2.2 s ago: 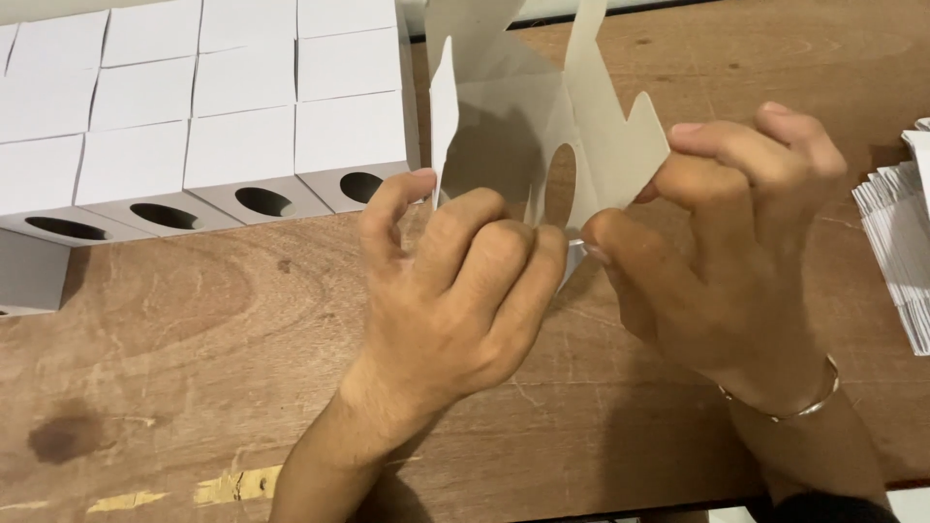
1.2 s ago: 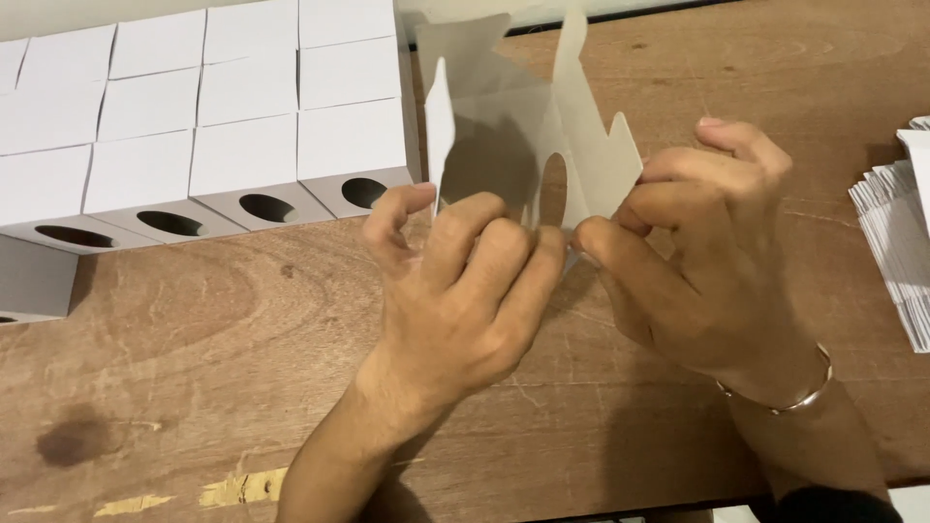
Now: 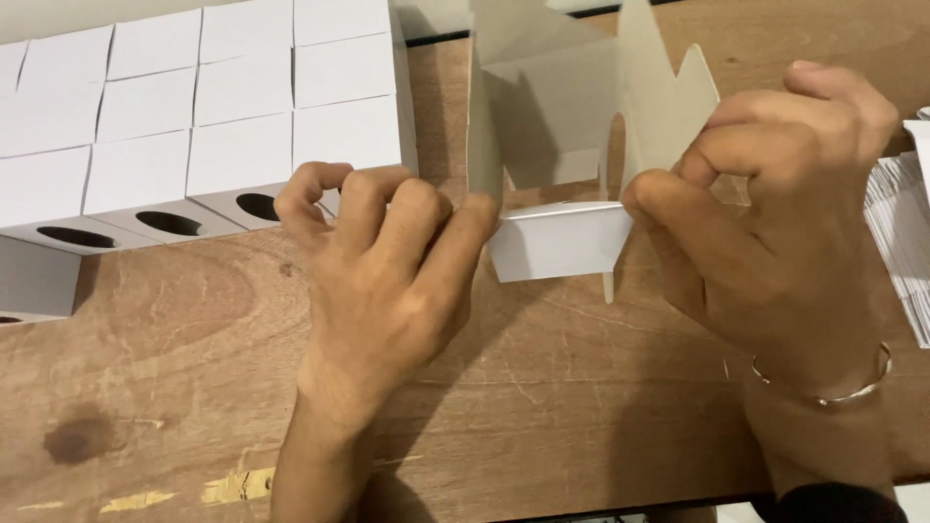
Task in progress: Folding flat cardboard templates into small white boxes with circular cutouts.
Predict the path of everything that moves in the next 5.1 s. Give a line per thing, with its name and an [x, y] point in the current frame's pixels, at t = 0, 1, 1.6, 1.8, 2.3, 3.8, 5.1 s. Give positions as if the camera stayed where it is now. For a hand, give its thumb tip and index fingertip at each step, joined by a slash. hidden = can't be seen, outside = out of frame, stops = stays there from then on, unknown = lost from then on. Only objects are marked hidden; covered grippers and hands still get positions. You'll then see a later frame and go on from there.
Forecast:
white cardboard box template: [567, 145] [547, 145] [519, 152] [522, 153] [505, 164] [536, 144] [522, 166]
left hand: [420, 201]/[478, 212] [498, 214]/[509, 216] [424, 210]/[465, 208] [520, 221]/[498, 225] [515, 217]/[530, 229] [450, 194]/[476, 214] [539, 233]/[503, 216]
right hand: [656, 163]/[642, 193] [598, 204]/[659, 276] [605, 195]/[622, 191] [641, 175]/[604, 211] [614, 176]/[584, 226] [625, 162]/[647, 201] [631, 182]/[653, 226]

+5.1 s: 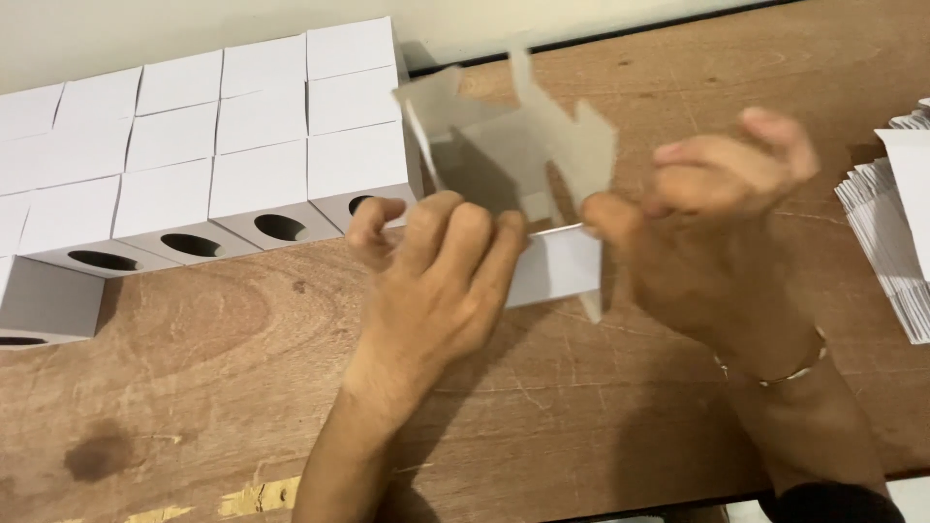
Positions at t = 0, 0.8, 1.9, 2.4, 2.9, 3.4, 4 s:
white cardboard box template: [517, 182] [554, 183] [607, 167] [548, 166] [527, 150] [555, 138] [556, 141]
left hand: [535, 240]/[502, 226] [499, 228]/[510, 232] [521, 315]/[386, 213] [550, 263]/[480, 156] [542, 221]/[528, 165] [541, 214]/[495, 190] [464, 207]/[507, 215]
right hand: [617, 193]/[638, 232] [565, 196]/[550, 235] [680, 133]/[676, 106] [753, 87]/[744, 65] [559, 234]/[568, 175] [557, 223]/[563, 198] [613, 213]/[617, 204]

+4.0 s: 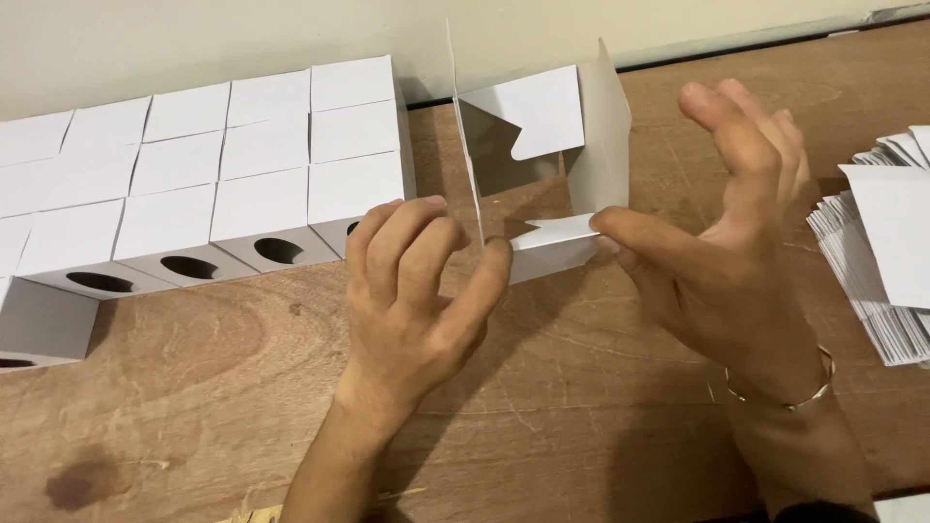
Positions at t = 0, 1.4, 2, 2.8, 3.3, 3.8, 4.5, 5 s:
white cardboard box template: [545, 174] [538, 196] [533, 193] [520, 193] [506, 189] [500, 199] [491, 189] [490, 192]
left hand: [461, 234]/[501, 241] [506, 241]/[521, 246] [503, 235]/[518, 245] [490, 232]/[515, 245] [483, 232]/[520, 246] [509, 221]/[526, 244] [506, 221]/[522, 244] [511, 224]/[520, 239]
right hand: [598, 240]/[601, 231] [559, 239]/[547, 254] [540, 250]/[548, 245] [543, 245]/[552, 245] [554, 248]/[556, 246] [555, 247]/[556, 244] [544, 236]/[552, 242] [554, 234]/[553, 246]

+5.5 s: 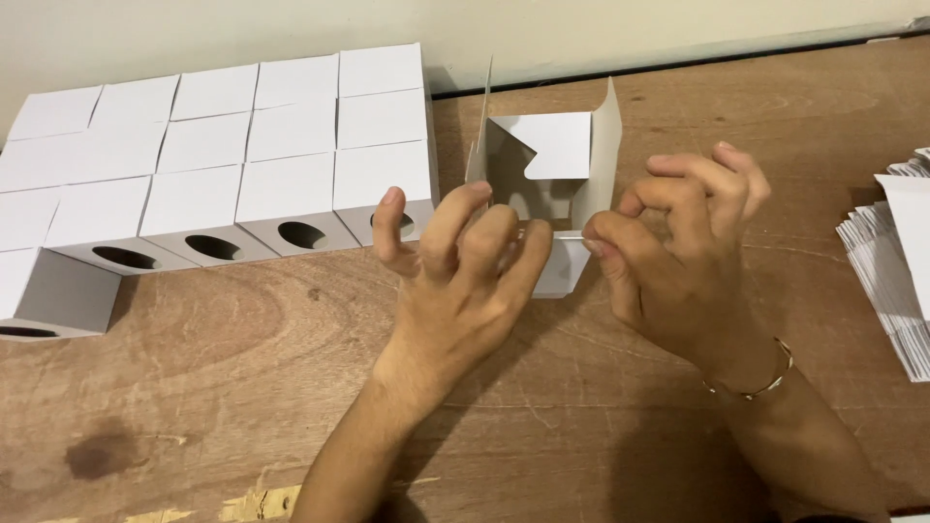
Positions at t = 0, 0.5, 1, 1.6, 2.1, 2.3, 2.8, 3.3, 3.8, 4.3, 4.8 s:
white cardboard box template: [542, 192] [560, 183] [559, 182] [581, 196] [582, 197] [577, 193] [566, 194] [551, 187] [537, 187] [533, 193] [524, 196]
left hand: [498, 211]/[532, 233] [457, 235]/[508, 229] [495, 216]/[501, 227] [529, 234]/[545, 246] [522, 235]/[536, 247] [520, 234]/[537, 256] [518, 231]/[532, 256] [499, 229]/[535, 250] [527, 217]/[547, 240] [522, 219]/[533, 251] [557, 226]/[554, 240]
right hand: [599, 229]/[602, 229] [622, 214]/[621, 224] [627, 216]/[633, 217] [578, 225]/[576, 243] [566, 241]/[585, 239] [570, 238]/[581, 247] [567, 237]/[577, 243] [571, 241]/[582, 238] [570, 244]/[587, 239] [577, 230]/[590, 238] [579, 235]/[578, 244]

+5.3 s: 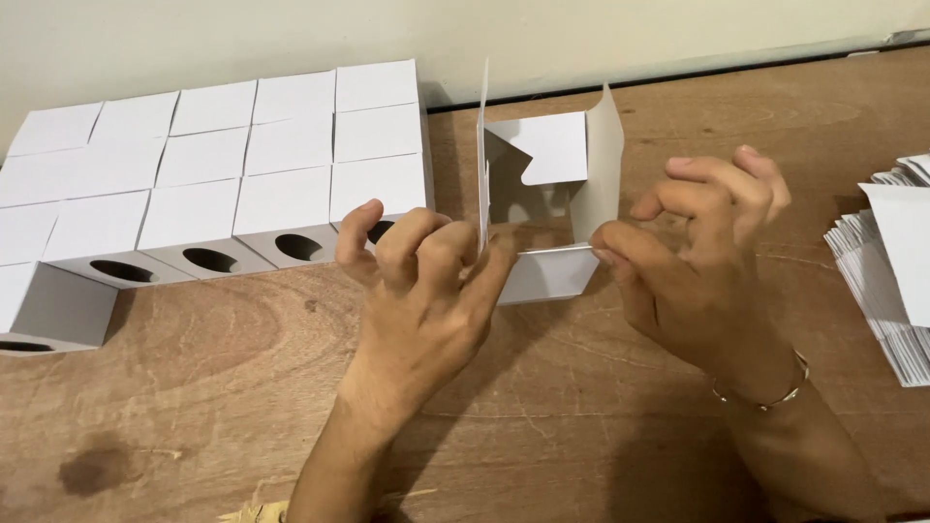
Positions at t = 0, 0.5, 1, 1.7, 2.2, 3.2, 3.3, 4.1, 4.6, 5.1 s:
white cardboard box template: [545, 196] [542, 190] [544, 190] [551, 197] [548, 204] [568, 214] [574, 209] [590, 226] [605, 225] [598, 221]
left hand: [443, 234]/[504, 234] [457, 235]/[491, 237] [460, 229]/[489, 238] [556, 280]/[494, 188] [575, 301]/[487, 176] [570, 295]/[548, 195] [566, 288]/[558, 234] [550, 269]/[545, 256] [560, 276]/[559, 264] [562, 269]/[559, 261]
right hand: [609, 239]/[608, 244] [610, 239]/[614, 240] [604, 237]/[609, 244] [584, 245]/[599, 244] [554, 296]/[567, 271] [561, 287]/[581, 272] [562, 281]/[587, 260] [577, 264]/[588, 258] [579, 260]/[584, 267] [576, 261]/[579, 263]

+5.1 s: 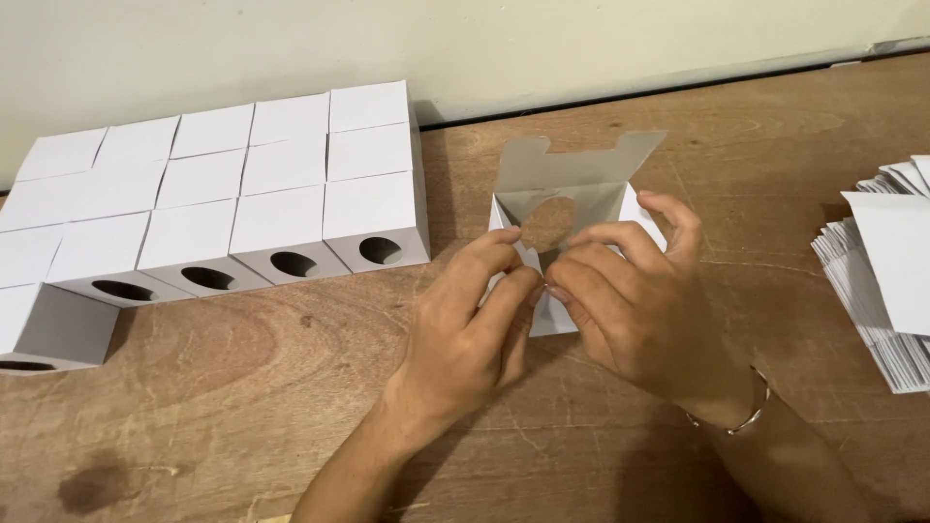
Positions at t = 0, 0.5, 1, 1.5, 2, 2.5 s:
white cardboard box template: [570, 235] [575, 230] [560, 229] [561, 230] [559, 228] [549, 229]
left hand: [533, 282]/[531, 274] [514, 281]/[527, 285] [525, 277]/[523, 277] [526, 282]/[524, 275] [529, 281]/[532, 280] [511, 278]/[528, 278]

